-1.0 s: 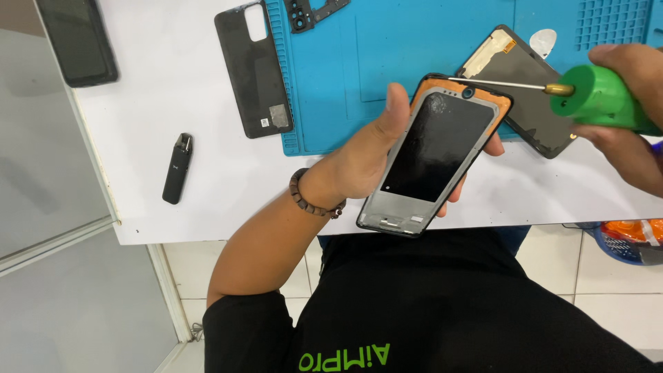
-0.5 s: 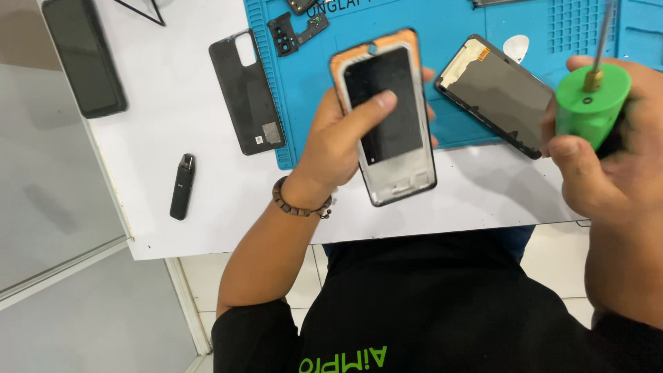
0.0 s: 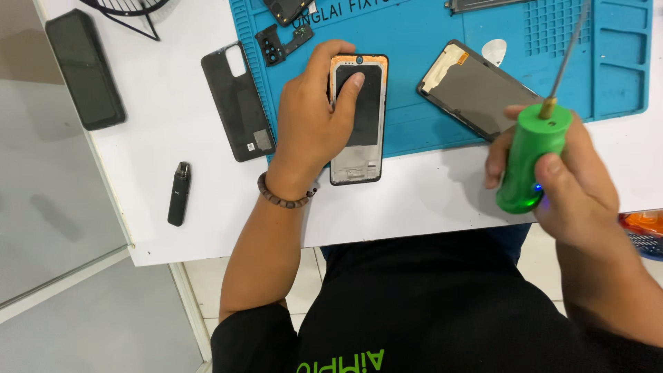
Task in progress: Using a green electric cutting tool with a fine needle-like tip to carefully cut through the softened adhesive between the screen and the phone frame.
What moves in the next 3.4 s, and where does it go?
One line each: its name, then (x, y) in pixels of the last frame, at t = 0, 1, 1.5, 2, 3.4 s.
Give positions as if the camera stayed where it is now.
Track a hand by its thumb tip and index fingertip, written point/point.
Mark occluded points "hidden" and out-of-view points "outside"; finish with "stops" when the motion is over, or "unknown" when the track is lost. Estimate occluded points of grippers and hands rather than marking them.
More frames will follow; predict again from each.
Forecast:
green electric cutting tool: (532, 155) (421, 280) (419, 289) (414, 279) (454, 267)
left hand: (356, 75)/(354, 53) (437, 213)/(430, 236) (446, 235)/(441, 247) (449, 231)/(443, 249) (460, 216)/(456, 234)
right hand: (545, 162)/(506, 116) (451, 183)/(449, 176) (472, 180)/(470, 183) (642, 128)/(613, 144) (574, 293)/(581, 198)

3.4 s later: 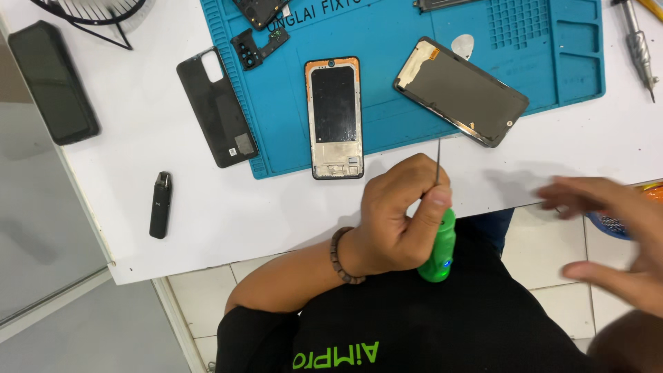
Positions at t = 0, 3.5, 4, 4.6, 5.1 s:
green electric cutting tool: (440, 241) hidden hidden outside outside
detached phone screen: (461, 91) hidden outside stops

